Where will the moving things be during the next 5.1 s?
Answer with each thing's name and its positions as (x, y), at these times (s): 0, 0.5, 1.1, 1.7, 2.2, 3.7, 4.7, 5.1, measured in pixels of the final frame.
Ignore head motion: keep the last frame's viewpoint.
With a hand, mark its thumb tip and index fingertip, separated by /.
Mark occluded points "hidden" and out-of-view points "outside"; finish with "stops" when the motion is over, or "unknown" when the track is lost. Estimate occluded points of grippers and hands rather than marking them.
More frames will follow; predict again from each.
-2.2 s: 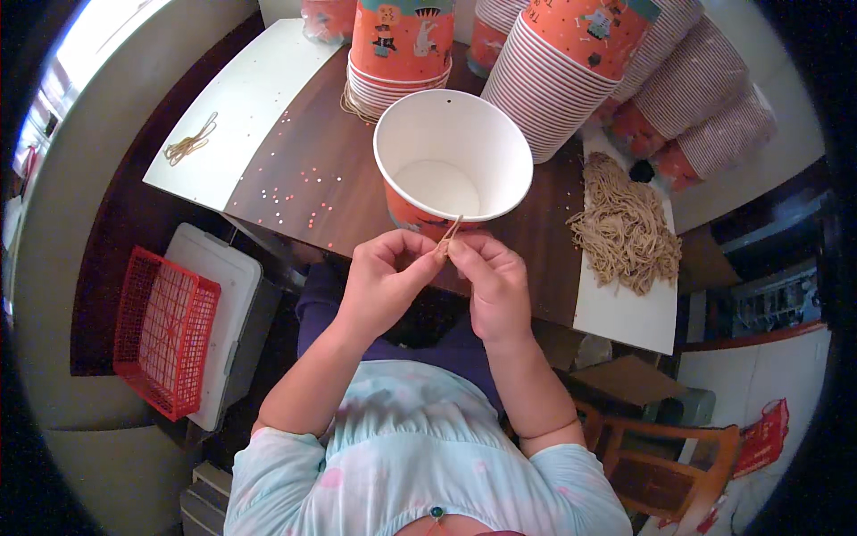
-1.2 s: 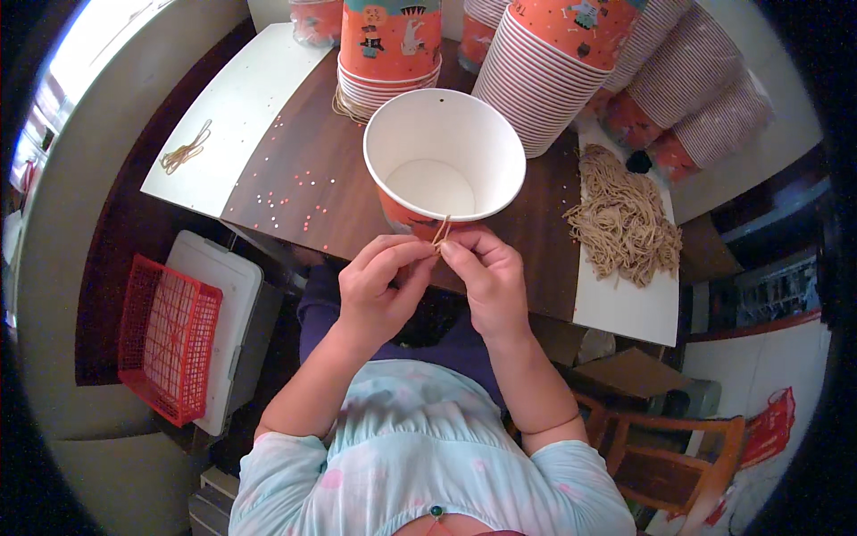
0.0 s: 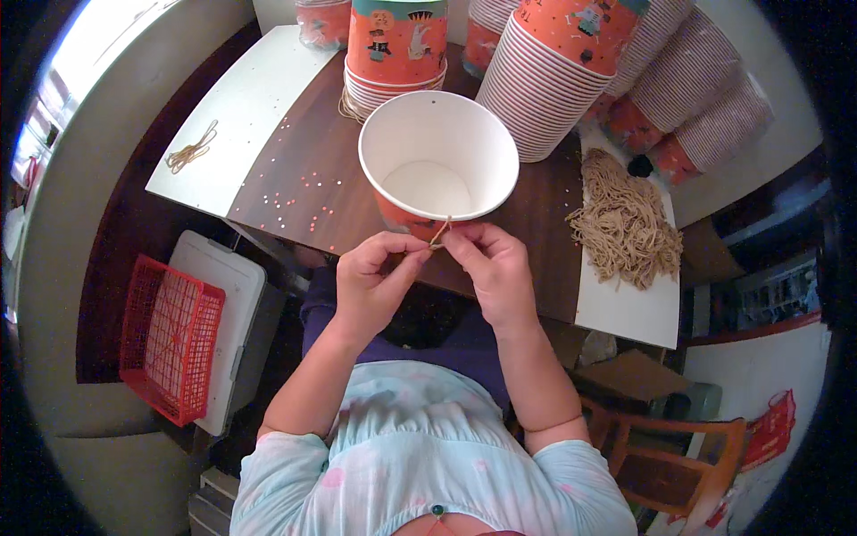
orange paper bucket: (437, 163) (431, 162) (425, 160) (422, 163) (425, 163) (488, 175) stops
piece of tan twine: (437, 240) (434, 235) (430, 242) (439, 266) (478, 285) (500, 293) (512, 256) (513, 250)
left hand: (420, 254)/(420, 247) (413, 245)/(413, 240) (419, 256)/(425, 247) (428, 300)/(432, 292) (471, 349)/(475, 348) (408, 328)/(431, 294) (414, 282)/(428, 282) (437, 292)/(439, 306)
right hand: (450, 235)/(444, 236) (455, 234)/(466, 233) (458, 227)/(471, 217) (444, 254)/(444, 240) (475, 226)/(479, 216) (523, 293)/(530, 284) (453, 302)/(451, 284) (451, 301)/(448, 284)

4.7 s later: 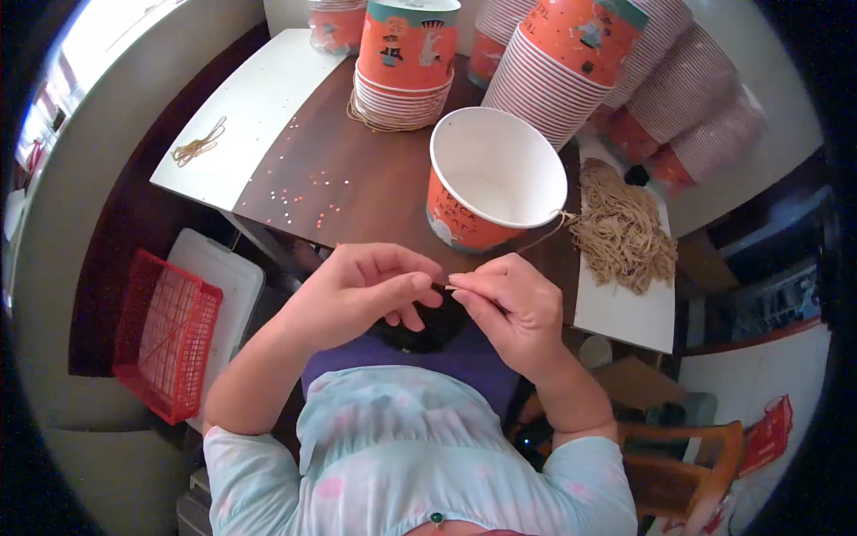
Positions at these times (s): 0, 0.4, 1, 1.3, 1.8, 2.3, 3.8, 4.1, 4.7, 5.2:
orange paper bucket: (493, 178) (493, 178) (493, 178) (485, 181) (496, 221) (490, 227) (507, 213) (478, 194) (477, 215) (485, 213)
piece of tan twine: (520, 251) (521, 245) (558, 239) (545, 250) (493, 224) (444, 203) (434, 238) (500, 240) (448, 231) (438, 237)
left hand: (426, 272)/(438, 275) (446, 284)/(447, 300) (462, 292)/(461, 278) (437, 104)/(427, 88) (434, 203)/(437, 193) (422, 209)/(424, 196) (408, 258)/(414, 263) (440, 215)/(448, 223) (448, 249)/(452, 243) (435, 269)/(435, 256)
right hand: (462, 295)/(461, 277) (460, 294)/(458, 277) (494, 292)/(498, 280) (540, 160)/(540, 161) (497, 211)/(494, 207) (468, 204)/(466, 203) (515, 289)/(512, 238) (534, 248)/(541, 237) (492, 212)/(514, 201) (467, 273)/(474, 266)

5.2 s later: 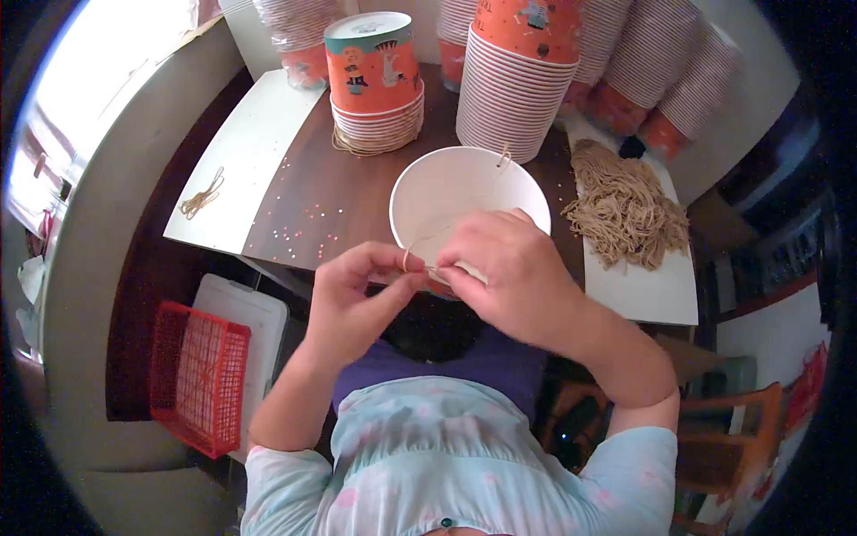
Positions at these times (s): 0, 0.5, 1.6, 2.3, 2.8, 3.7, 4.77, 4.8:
orange paper bucket: (469, 217) (461, 212) (377, 209) (380, 208) (381, 206) (377, 205) stops
piece of tan twine: (415, 249) (426, 273) (392, 274) (402, 268) (392, 268) (383, 261) (360, 244) (359, 244)
left hand: (418, 280)/(416, 267) (417, 293)/(411, 283) (394, 286)/(388, 277) (398, 288)/(395, 276) (389, 285)/(388, 271) (382, 277)/(383, 269) (351, 303)/(355, 307) (347, 300)/(354, 306)
right hand: (447, 280)/(453, 271) (446, 303)/(447, 286) (428, 267)/(408, 271) (427, 268)/(410, 268) (429, 273)/(433, 264) (430, 278)/(430, 270) (411, 267)/(407, 258) (412, 265)/(408, 256)

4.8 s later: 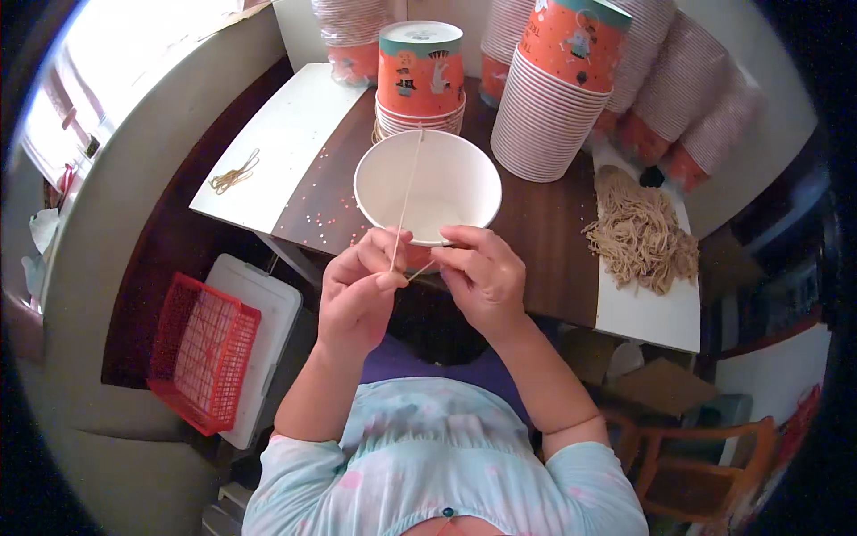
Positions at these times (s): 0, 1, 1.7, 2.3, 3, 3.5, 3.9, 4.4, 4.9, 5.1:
orange paper bucket: (427, 193) (450, 205) outside (409, 74) (425, 67) stops
piece of tan twine: (400, 233) (376, 253) hidden hidden hidden hidden hidden hidden hidden hidden
orange paper bucket: (572, 44) (572, 44) (572, 44) (572, 44) outside (595, 148) (522, 214) (498, 213) (517, 272) (517, 276)
left hand: (387, 282)/(393, 288) (343, 266)/(356, 265) (378, 64)/(332, 4) (407, 111)/(362, 76) (576, 90)/(520, 43) (544, 141)/(528, 118) (501, 153)/(495, 139) (439, 191)/(450, 163) (463, 212)/(482, 196) (479, 208)/(491, 200)
right hand: (442, 261)/(442, 251) (504, 193)/(501, 172) (429, 13)/outside (473, 70)/(486, 38) outside (650, 198)/(632, 182) (566, 247)/(549, 235) (549, 251)/(533, 243) (580, 237)/(564, 229) (584, 239)/(569, 235)

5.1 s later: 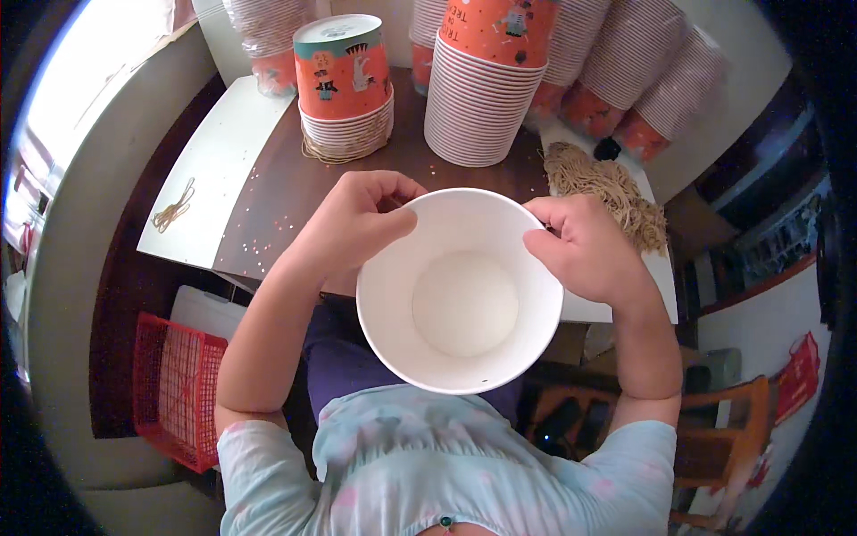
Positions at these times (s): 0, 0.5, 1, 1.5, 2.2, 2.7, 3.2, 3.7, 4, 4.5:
orange paper bucket: (459, 291) (456, 299) (445, 274) (434, 237) stops
piece of tan twine: hidden hidden hidden hidden hidden (533, 192) (551, 222) (561, 211) (634, 121) (632, 36)
left hand: (410, 219)/(424, 206) (427, 218)/(425, 219) (409, 203)/(401, 199) (381, 170)/(365, 167) (322, 237)/(316, 200) (383, 224)/(384, 195) (360, 226)/(361, 201) (346, 229)/(347, 204) (361, 186)/(361, 166) (560, 88)/(549, 55)
right hand: (533, 240)/(516, 235) (525, 241)/(515, 239) (503, 220)/(489, 217) (560, 199)/(562, 195) (544, 200)/(546, 196) (544, 196)/(544, 193) (574, 195)/(572, 191) (591, 183)/(592, 178) (642, 75)/(640, 79) (636, 25)/(639, 29)

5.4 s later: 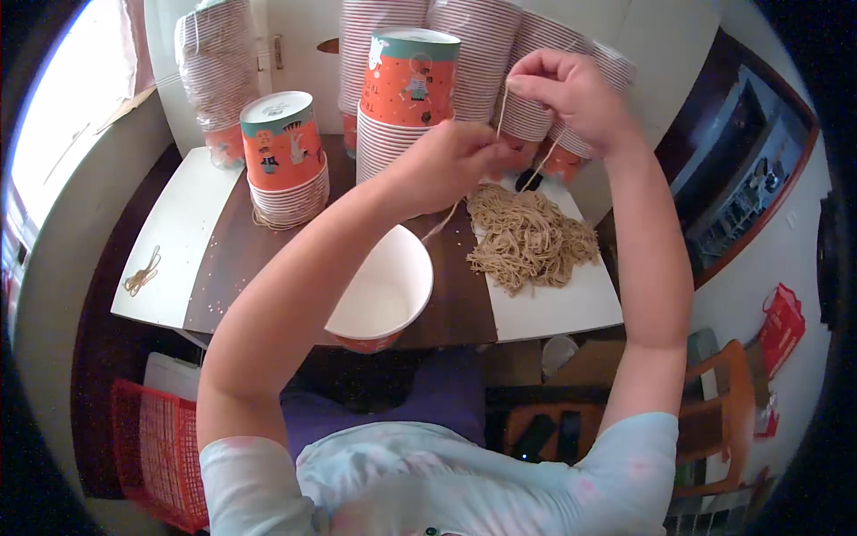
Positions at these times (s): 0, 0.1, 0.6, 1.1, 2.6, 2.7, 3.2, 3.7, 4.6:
orange paper bucket: (374, 291) (374, 291) (374, 291) (374, 291) (374, 291) (374, 291) (381, 288) (396, 301) (397, 300)
piece of tan twine: (503, 105) (505, 117) (431, 340) (376, 413) (392, 392) (387, 380) (340, 250) (343, 267) (337, 267)
left hand: (505, 152)/(503, 157) (480, 176)/(484, 190) (386, 348)/(386, 377) (397, 364)/(406, 397) (381, 404)/(382, 394) (376, 389)/(377, 377) (318, 247)/(320, 234) (317, 266)/(328, 265) (319, 262)/(329, 262)
right hand: (506, 88)/(506, 88) (532, 81)/(531, 81) (539, 319)/(536, 300) (401, 384)/(395, 357) (408, 393)/(403, 387) (401, 379)/(396, 371) (347, 253)/(351, 257) (352, 267)/(358, 271) (349, 267)/(350, 273)

